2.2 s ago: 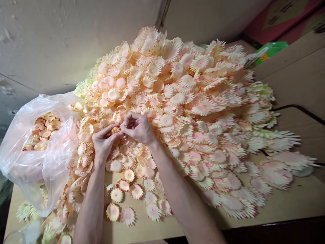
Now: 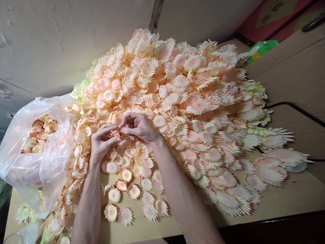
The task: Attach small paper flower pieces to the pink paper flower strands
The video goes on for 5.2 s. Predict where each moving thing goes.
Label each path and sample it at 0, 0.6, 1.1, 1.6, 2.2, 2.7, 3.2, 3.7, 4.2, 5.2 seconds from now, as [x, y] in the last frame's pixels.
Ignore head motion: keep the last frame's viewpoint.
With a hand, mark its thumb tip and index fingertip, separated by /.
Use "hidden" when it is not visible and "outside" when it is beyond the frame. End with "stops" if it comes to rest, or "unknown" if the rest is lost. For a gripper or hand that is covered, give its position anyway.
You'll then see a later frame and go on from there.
small yellow and red paper flower stack: [116, 133] [114, 130] [116, 133] [116, 134] [114, 131] [117, 132] [116, 132] [118, 133] [118, 132] [110, 127]
left hand: [121, 141]/[115, 127] [116, 135]/[112, 126] [120, 140]/[115, 128] [121, 141]/[116, 129] [117, 136]/[112, 126] [122, 139]/[117, 128] [118, 138]/[113, 128] [124, 141]/[120, 130] [124, 139]/[115, 135] [115, 134]/[106, 122]
right hand: [120, 133]/[124, 126] [123, 130]/[122, 130] [117, 136]/[120, 133] [118, 132]/[119, 133] [119, 131]/[123, 131] [119, 134]/[122, 133] [122, 134]/[125, 134] [120, 137]/[124, 134] [121, 134]/[124, 135] [127, 127]/[131, 129]

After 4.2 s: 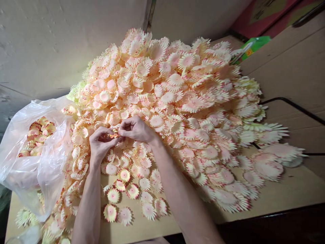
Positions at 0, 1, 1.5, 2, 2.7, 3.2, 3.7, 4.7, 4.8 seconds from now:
small yellow and red paper flower stack: [115, 133] [107, 128] [114, 131] [114, 132] [113, 131] [114, 132] [114, 132] [112, 130] [110, 129]
left hand: [121, 140]/[112, 136] [112, 135]/[103, 123] [119, 140]/[112, 128] [120, 140]/[114, 128] [115, 136]/[112, 128] [119, 139]/[115, 127] [120, 140]/[115, 127] [114, 134]/[110, 129] [112, 132]/[109, 127]
right hand: [117, 135]/[121, 135] [123, 128]/[127, 129] [117, 133]/[118, 128] [118, 133]/[120, 128] [119, 131]/[126, 125] [118, 133]/[121, 127] [117, 134]/[120, 129] [119, 130]/[122, 127] [120, 130]/[123, 127]

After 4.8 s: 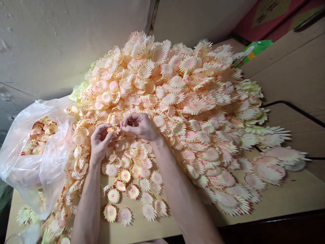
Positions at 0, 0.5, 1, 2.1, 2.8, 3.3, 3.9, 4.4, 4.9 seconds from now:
small yellow and red paper flower stack: [112, 129] [116, 133] [118, 136] [107, 128] [116, 133] [115, 132] [116, 132] [115, 131] [112, 130]
left hand: [113, 133]/[111, 128] [121, 139]/[117, 129] [123, 145]/[119, 129] [108, 132]/[105, 124] [120, 140]/[115, 127] [120, 140]/[115, 127] [120, 139]/[116, 126] [117, 138]/[113, 126] [116, 137]/[112, 125]
right hand: [121, 130]/[124, 128] [122, 131]/[120, 134] [118, 138]/[123, 140] [126, 126]/[132, 135] [118, 131]/[120, 128] [119, 132]/[121, 128] [119, 131]/[121, 127] [119, 130]/[122, 127] [117, 131]/[118, 128]

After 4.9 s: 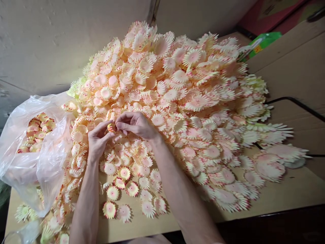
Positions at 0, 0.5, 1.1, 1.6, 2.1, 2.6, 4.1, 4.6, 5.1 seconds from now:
small yellow and red paper flower stack: [111, 127] [114, 129] [111, 127] [113, 127] [117, 129] [118, 131] [114, 128] stops
left hand: [115, 134]/[110, 122] [119, 137]/[115, 123] [111, 131]/[112, 123] [115, 133]/[114, 123] [121, 138]/[117, 124] [122, 137]/[118, 126] [119, 138]/[111, 125] [119, 139]/[112, 125] [117, 136]/[112, 125]
right hand: [116, 128]/[117, 126] [115, 130]/[116, 131] [117, 128]/[121, 129] [118, 130]/[120, 126] [118, 130]/[118, 129] [118, 131]/[121, 133] [119, 124]/[123, 128] [118, 130]/[119, 125] [120, 129]/[124, 123]

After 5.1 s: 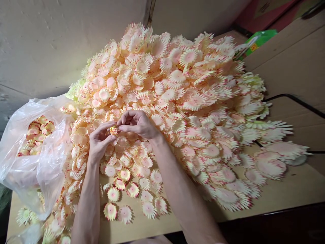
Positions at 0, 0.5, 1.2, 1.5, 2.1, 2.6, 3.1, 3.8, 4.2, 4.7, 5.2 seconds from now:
right hand: [119, 130]/[123, 124] [119, 130]/[126, 125] [116, 135]/[119, 128] [117, 135]/[120, 128] [117, 134]/[120, 128] [118, 127]/[121, 118] [116, 136]/[117, 127] [116, 132]/[118, 125] stops

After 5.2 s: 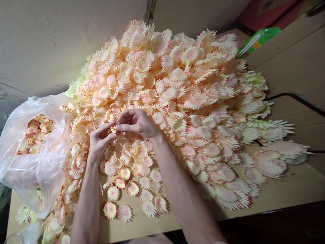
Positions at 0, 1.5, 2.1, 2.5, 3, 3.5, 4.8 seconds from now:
left hand: [117, 136]/[114, 123] [119, 137]/[115, 124] [119, 137]/[115, 124] [120, 137]/[115, 124] [120, 137]/[116, 124] [120, 138]/[116, 124] [117, 135]/[111, 131]

